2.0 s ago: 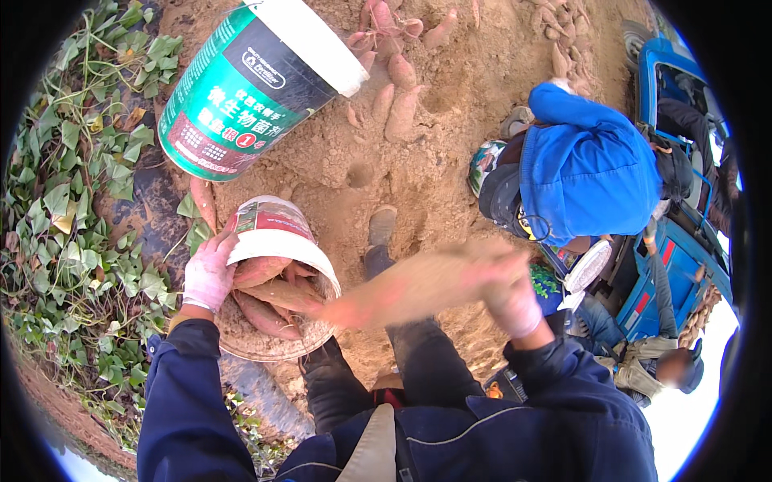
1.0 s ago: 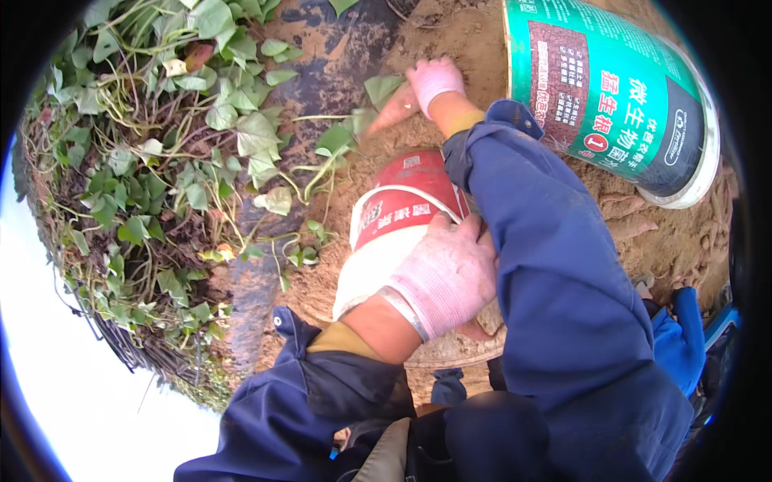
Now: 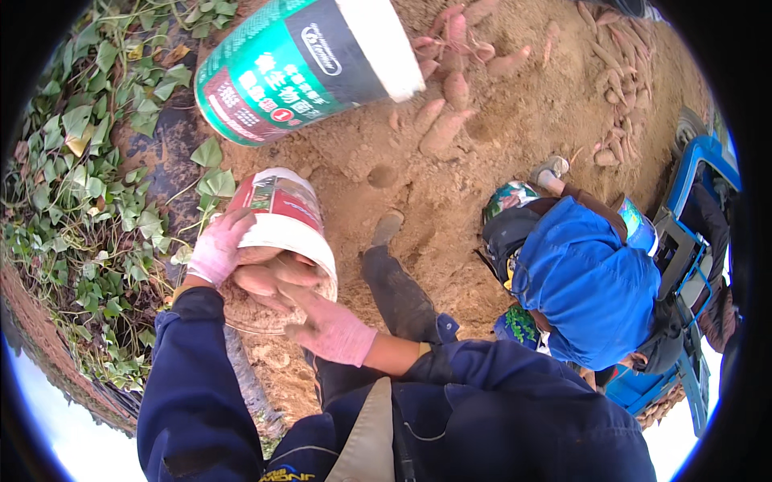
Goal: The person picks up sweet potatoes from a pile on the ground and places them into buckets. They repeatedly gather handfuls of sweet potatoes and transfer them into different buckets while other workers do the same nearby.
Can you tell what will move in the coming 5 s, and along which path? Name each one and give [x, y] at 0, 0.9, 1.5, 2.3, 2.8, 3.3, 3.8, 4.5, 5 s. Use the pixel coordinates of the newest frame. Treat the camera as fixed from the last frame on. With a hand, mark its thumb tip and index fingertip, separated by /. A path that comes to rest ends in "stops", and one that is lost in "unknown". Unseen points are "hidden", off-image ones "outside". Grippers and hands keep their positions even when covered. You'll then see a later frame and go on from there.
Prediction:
white bucket with green label: [308, 66] [329, 53] [281, 17] [259, 10] [259, 10] [259, 10] [259, 10] [248, 8] [256, 13]
pair of sweet potatoes: [438, 127] [423, 133] [478, 213] [349, 18] stops
handful of muddy sweet potatoes: hidden hidden hidden [419, 169] [440, 222] [408, 234] [274, 6] stops
handful of slim sweet potatoes: hidden hidden hidden hidden hidden hidden hidden [425, 114] [444, 139]
left hand: [244, 245]/[252, 219] [372, 13]/outside outside [227, 60]/[200, 40] [418, 195]/[413, 169] [414, 222]/[427, 204] [165, 15]/outside outside outside
right hand: [292, 332]/[285, 288] [432, 164]/[430, 127] [474, 246]/[487, 225] [436, 178]/[441, 165] [443, 235]/[460, 217] [420, 257]/[446, 218] [370, 126]/[366, 90] [423, 136]/[430, 126] [453, 159]/[454, 156]

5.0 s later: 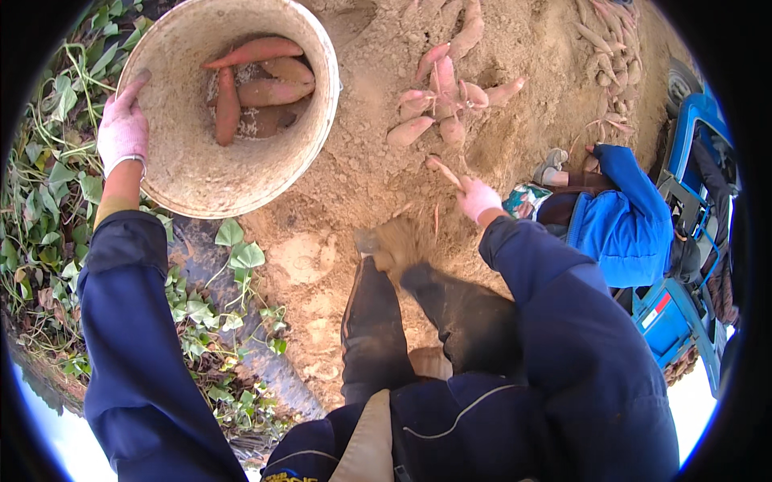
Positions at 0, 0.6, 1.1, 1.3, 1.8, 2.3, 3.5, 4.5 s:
white bucket with green label: [227, 106] [215, 110] [218, 104] [217, 106] [249, 88] stops
handful of slim sweet potatoes: [446, 172] [452, 190] [463, 201] [454, 241] [373, 260] hidden hidden hidden
left hand: [130, 104]/[143, 75] [119, 129]/[131, 104] [115, 134]/[125, 110] [133, 126]/[140, 104] [176, 359]/[179, 335] [178, 217]/[188, 173] [366, 221]/[380, 189] [366, 226]/[367, 205]
right hand: [459, 193]/[459, 187] [463, 204]/[459, 189] [455, 222]/[466, 194] [447, 291]/[465, 258] [353, 287]/[365, 250] [288, 252]/[305, 237] [380, 324]/[373, 314] [359, 410]/[363, 388]

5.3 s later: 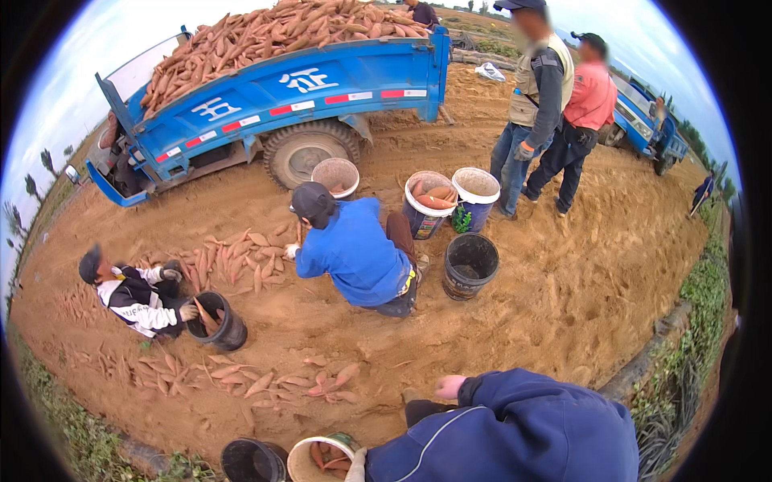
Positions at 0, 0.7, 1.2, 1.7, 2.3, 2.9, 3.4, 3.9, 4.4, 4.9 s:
cluster of pink sweet potatoes: [332, 386] [332, 386] [332, 386] [341, 385] [364, 388] [373, 406] outside [315, 463] stops
small pink sweet potato: hidden hidden hidden hidden hidden [348, 375] [348, 375] [348, 375] [323, 372] [345, 409]
handful of dusty sweet potatoes: hidden [298, 385] [298, 385] [298, 385] [298, 385] [298, 385] [298, 385] [298, 385] [306, 390] [320, 400]
left hand: [360, 453]/[361, 453] [365, 445]/[362, 442] [310, 399]/[307, 400] [317, 389]/[327, 389] [355, 391]/[357, 394] [361, 414]/[371, 412] outside [317, 457]/[302, 454] [301, 382]/[286, 376] [324, 409]/[310, 399]
right hand: [434, 394]/[439, 394] [439, 383]/[440, 381] [337, 365]/[338, 359] [325, 369]/[332, 371] [351, 386]/[353, 375] [373, 410]/[372, 398] [317, 474]/[305, 466] [345, 384]/[339, 375] [320, 377]/[317, 369] [331, 393]/[337, 389]

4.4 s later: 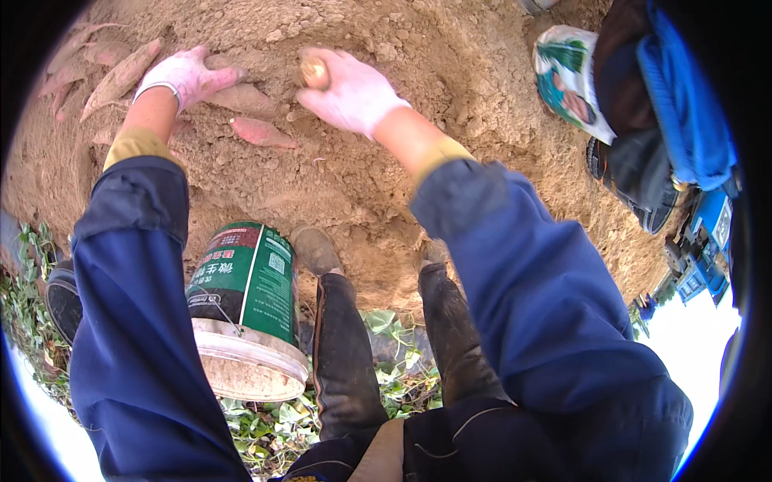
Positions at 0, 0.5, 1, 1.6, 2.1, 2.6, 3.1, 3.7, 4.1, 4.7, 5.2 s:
small pink sweet potato: [316, 72] [318, 198] [346, 247] [280, 420] [238, 375] hidden hidden hidden hidden hidden hidden
handful of dusty sweet potatoes: [239, 96] [261, 132] [305, 171] [265, 436] [199, 366] hidden hidden hidden hidden hidden hidden
bunch of pointed sweet potatoes: [121, 82] [121, 82] [121, 82] [121, 82] [121, 82] [121, 82] [127, 89] [168, 125] [198, 163] [105, 391] [96, 351]
thin crooked sweet potato: hidden hidden hidden [313, 188] [313, 188] [336, 196] [158, 33] [162, 73] [154, 113] [53, 378] hidden
tapered sweet potato: hidden hidden hidden hidden hidden hidden hidden hidden hidden [45, 162] [189, 81]
left hand: [237, 79]/[204, 48] [265, 175]/[239, 121] [320, 220]/[305, 186] [238, 417]/[259, 405] [229, 404]/[226, 380] [150, 175]/[149, 184] [123, 121]/[145, 126] [157, 172]/[198, 122] [198, 205]/[223, 143] [108, 408]/[117, 379] [94, 259]/[85, 265]
right hand: [304, 94]/[307, 61] [311, 153]/[323, 131] [321, 208]/[316, 191] [237, 432]/[235, 375] [319, 227]/[323, 232] [337, 166]/[341, 176] [96, 75]/[126, 37] [149, 110]/[164, 88] [159, 170]/[169, 134] [76, 407]/[70, 361] [205, 94]/[221, 44]

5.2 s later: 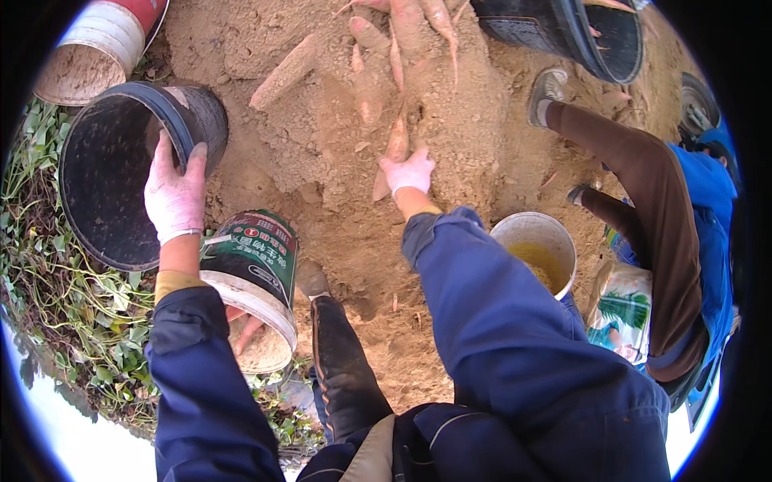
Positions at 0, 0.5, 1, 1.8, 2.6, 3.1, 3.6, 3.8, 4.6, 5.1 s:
black bucket with paper tag: [139, 175] [139, 174] [141, 177] [143, 169] [147, 154] stops
bunch of pointed sweet potatoes: [118, 236] [137, 184] [159, 140] hidden hidden hidden hidden hidden hidden hidden
tapered sweet potato: [393, 151] [125, 119] hidden hidden hidden hidden hidden hidden hidden hidden
bunch of long pink sweet potatoes: [408, 30] [408, 30] [408, 30] [406, 16] [418, 74] [402, 88] [379, 112] [387, 115] [132, 295] [149, 195]
left hand: [202, 148]/[172, 127] [209, 154]/[200, 138] [213, 155]/[199, 142] [211, 167]/[198, 155] outside/[352, 4] [420, 65]/[400, 48] [384, 97]/[359, 79] [387, 95]/[368, 87] [150, 376]/[122, 313] [140, 236]/[128, 226]
right hand: [383, 161]/[418, 145] [196, 184]/[206, 144] [284, 84]/[276, 50] [380, 4]/outside [412, 122]/[425, 71] [390, 94]/[449, 75] [400, 112]/[400, 111] [417, 112]/[400, 114] [208, 379]/[185, 275] [194, 235]/[194, 215]

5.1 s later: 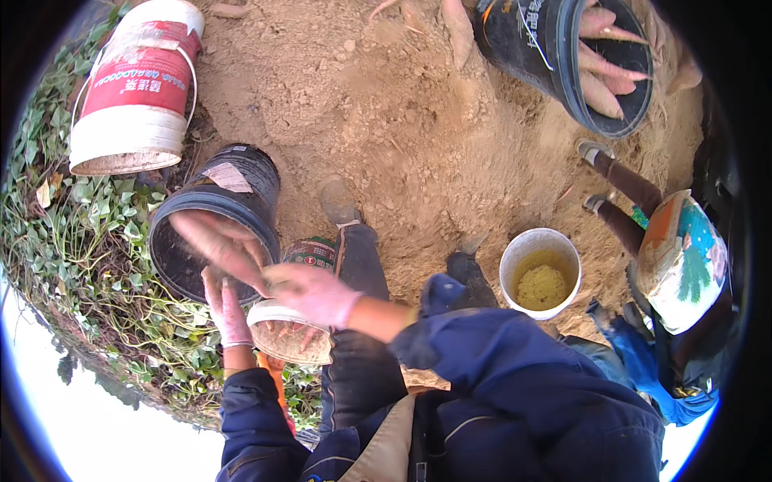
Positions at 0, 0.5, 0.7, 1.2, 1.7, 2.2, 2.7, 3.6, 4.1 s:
bunch of long pink sweet potatoes: [223, 247] [236, 218] hidden hidden hidden hidden hidden hidden hidden
handful of pale sweet potatoes: [456, 30] [456, 30] [456, 30] [456, 28] outside outside [372, 2] [361, 93] [200, 336]
left hand: [222, 281]/[206, 270] [260, 235]/[241, 219] [235, 235]/[216, 214] [320, 102]/[293, 72] outside outside outside [337, 140]/[344, 124] [238, 387]/[233, 360]
right hand: [277, 289]/[271, 270] [498, 239]/[490, 230] [486, 117]/[487, 109] [447, 31]/[469, 30] outside outside outside [357, 125]/[377, 64] [199, 387]/[179, 329]

